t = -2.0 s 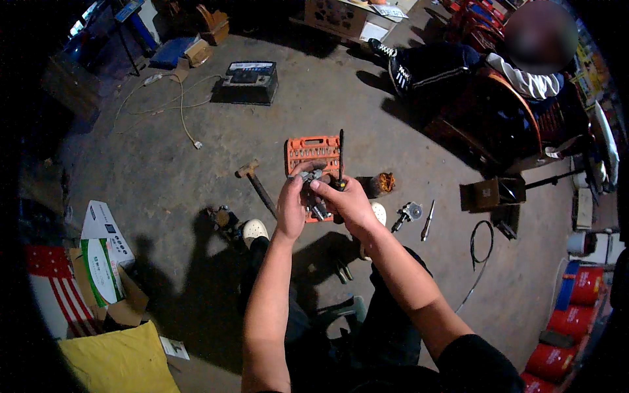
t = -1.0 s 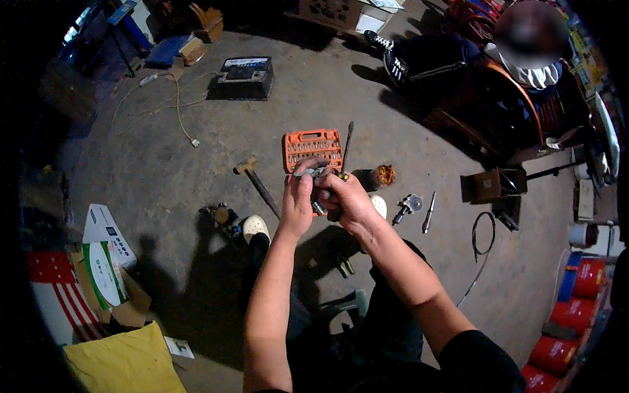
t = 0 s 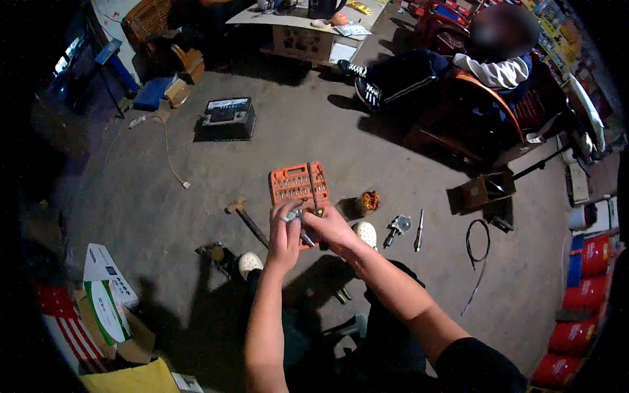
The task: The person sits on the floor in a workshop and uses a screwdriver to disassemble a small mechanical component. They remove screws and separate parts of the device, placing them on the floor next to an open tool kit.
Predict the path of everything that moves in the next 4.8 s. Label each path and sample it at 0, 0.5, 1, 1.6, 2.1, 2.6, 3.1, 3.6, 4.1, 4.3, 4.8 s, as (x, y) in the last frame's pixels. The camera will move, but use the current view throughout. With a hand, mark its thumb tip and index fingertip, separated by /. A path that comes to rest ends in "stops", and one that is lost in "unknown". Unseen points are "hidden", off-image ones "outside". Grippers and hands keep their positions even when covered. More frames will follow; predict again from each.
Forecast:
small grey metal mechanical component: (294, 215) (280, 212) (287, 210) (283, 217) (265, 216) (263, 216) (267, 221) (269, 219) (272, 221) (275, 218) (279, 213)
screwdriver with yellow and black handle: (317, 207) (310, 216) (319, 215) (320, 215) (305, 216) (283, 242) (285, 246) (287, 246) (289, 251) (291, 250) (287, 233)
left hand: (294, 221)/(293, 205) (269, 214)/(285, 200) (265, 208)/(290, 195) (274, 222)/(292, 198) (242, 220)/(269, 198) (236, 222)/(265, 198) (241, 216)/(273, 208) (243, 210)/(273, 206) (256, 204)/(271, 213) (260, 202)/(275, 209) (262, 201)/(280, 205)
right hand: (300, 215)/(298, 218) (292, 228)/(295, 228) (292, 225)/(303, 203) (295, 222)/(298, 202) (301, 220)/(304, 224) (286, 245)/(286, 258) (287, 245)/(287, 264) (287, 239)/(291, 260) (284, 238)/(287, 259) (285, 236)/(289, 257) (283, 234)/(286, 253)

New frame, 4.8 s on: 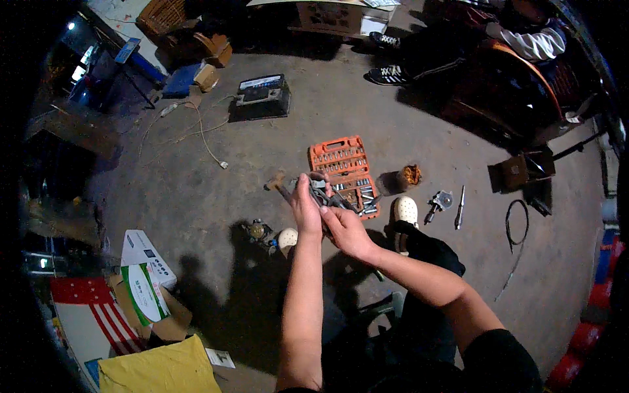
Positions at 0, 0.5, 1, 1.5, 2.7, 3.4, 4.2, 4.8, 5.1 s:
small grey metal mechanical component: (318, 188) (306, 192) (289, 198) (276, 200) (246, 211) (265, 221) (336, 287) (340, 298) (339, 298)
screwdriver with yellow and black handle: (327, 208) (316, 211) (307, 214) (303, 212) hidden hidden (364, 290) stops
left hand: (301, 176)/(319, 180) (288, 180)/(309, 185) (268, 192)/(290, 190) (263, 193)/(279, 191) (238, 211)/(250, 207) (251, 215)/(262, 215) (330, 277)/(337, 281) (332, 288)/(340, 293) (327, 286)/(338, 292)
right hand: (323, 210)/(326, 229) (315, 211)/(319, 234) (309, 212)/(306, 229) (306, 211)/(304, 226) (373, 292)/(378, 284) (364, 291)/(371, 289) unknown

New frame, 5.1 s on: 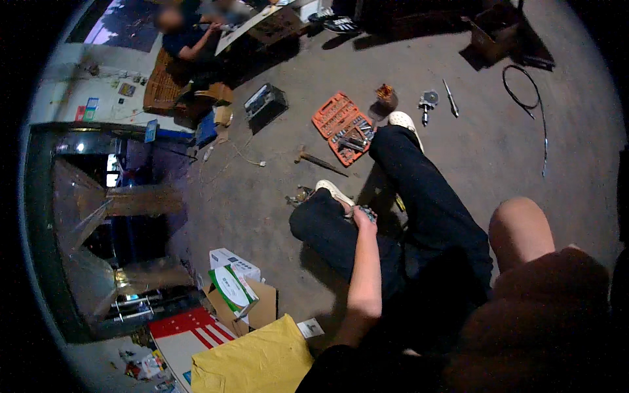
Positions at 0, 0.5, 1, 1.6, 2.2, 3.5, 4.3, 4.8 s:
small grey metal mechanical component: (368, 212) (344, 200) (321, 152) (321, 150) (302, 116) (263, 123) stops
long screwdriver with steel shaft and grey handle: (451, 100) (451, 100) (451, 100) (451, 114) (382, 65) (285, 125) (284, 131) (284, 135)
left hand: (354, 205)/(364, 207) (330, 195)/(339, 194) (315, 153)/(321, 152) (312, 148)/(320, 147) (293, 114)/(299, 112) (251, 130)/(263, 119) (249, 136)/(261, 121) (255, 135)/(261, 122)
right hand: (500, 336)/(547, 332) (450, 125)/(462, 127) (448, 123)/(455, 120) (453, 129)/(463, 128) (396, 76)/(399, 82) (310, 127)/(314, 137) (306, 133)/(308, 144) (301, 141)/(304, 149)

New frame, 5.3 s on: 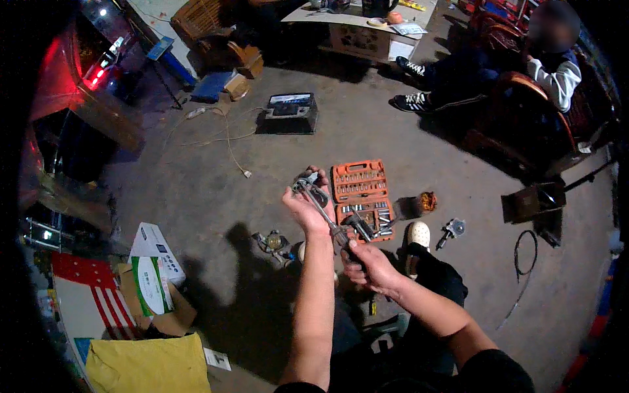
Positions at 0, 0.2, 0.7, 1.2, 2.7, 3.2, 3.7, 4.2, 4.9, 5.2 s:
small grey metal mechanical component: (311, 184) (307, 184) (306, 184) (304, 182) (312, 194) (307, 188) (308, 187) (353, 191) (365, 189) (356, 190)
long screwdriver with steel shaft and grey handle: (337, 233) (337, 229) (337, 231) (338, 228) (343, 212) (343, 235) (344, 235) (384, 171) (389, 174) (401, 174)
left hand: (287, 186)/(308, 171) (285, 186)/(306, 171) (283, 185)/(304, 172) (282, 184)/(306, 170) (295, 186)/(323, 182) (274, 185)/(303, 173) (275, 184)/(302, 171) (338, 185)/(356, 173) (350, 185)/(361, 178) (328, 181)/(359, 176)
right hand: (351, 242)/(349, 257) (346, 243)/(348, 251) (348, 239)/(345, 252) (342, 244)/(351, 243) (344, 232)/(354, 228) (349, 249)/(359, 248) (351, 248)/(359, 247) (364, 193)/(368, 186) (379, 194)/(379, 188) (384, 194)/(384, 193)

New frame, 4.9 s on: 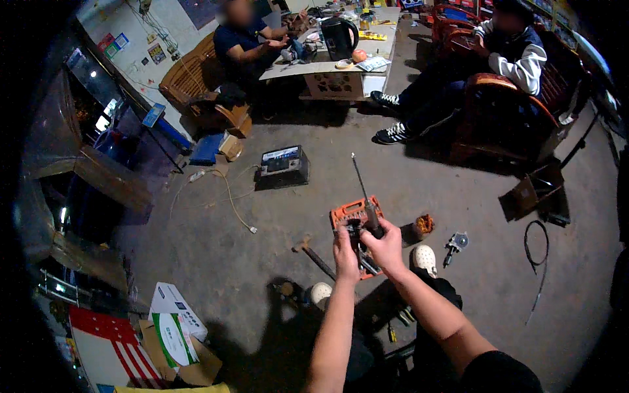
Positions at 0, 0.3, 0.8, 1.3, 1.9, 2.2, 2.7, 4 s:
small grey metal mechanical component: (353, 229) (343, 231) (343, 239) (304, 245) (296, 249) (340, 230) (415, 286) (361, 348)
long screwdriver with steel shaft and grey handle: (371, 211) (381, 209) (380, 211) (384, 291) (376, 301) hidden hidden hidden
left hand: (338, 228)/(348, 219) (318, 228)/(345, 219) (362, 235)/(357, 226) (298, 231)/(298, 230) (290, 233)/(293, 234) (349, 220)/(354, 223) (424, 281)/(423, 282) (376, 344)/(376, 343)
right hand: (364, 231)/(364, 226) (368, 230)/(369, 230) (369, 233)/(369, 231) (378, 296)/(384, 293) (373, 310)/(379, 303) outside unknown

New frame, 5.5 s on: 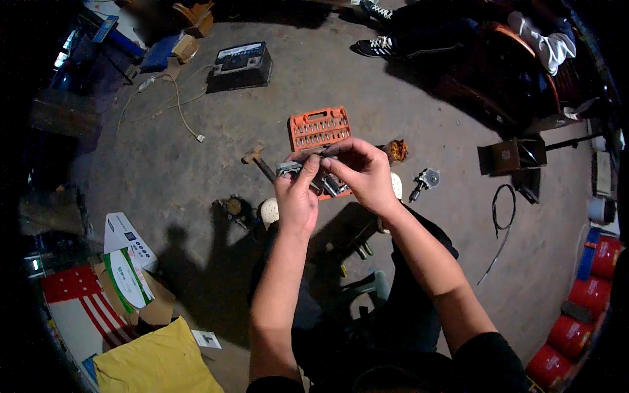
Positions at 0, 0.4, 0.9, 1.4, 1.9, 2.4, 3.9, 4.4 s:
small grey metal mechanical component: (290, 171) (283, 177) (282, 181) (273, 181) (284, 183) (277, 182) (260, 179) (272, 188)
tiny dark metal part with wire: (321, 155) (315, 158) (313, 156) (317, 155) (309, 161) (304, 167) (292, 159) (310, 165)
left hand: (312, 158)/(312, 152) (304, 162)/(303, 158) (306, 165)/(301, 161) (300, 162)/(296, 158) (305, 168)/(300, 162) (297, 169)/(289, 162) (282, 162)/(280, 155) (303, 170)/(301, 164)
right hand: (328, 161)/(329, 152) (320, 164)/(327, 158) (321, 162)/(322, 150) (328, 154)/(327, 147) (319, 166)/(318, 157) (311, 166)/(314, 158) (335, 152)/(309, 150) (317, 173)/(318, 158)

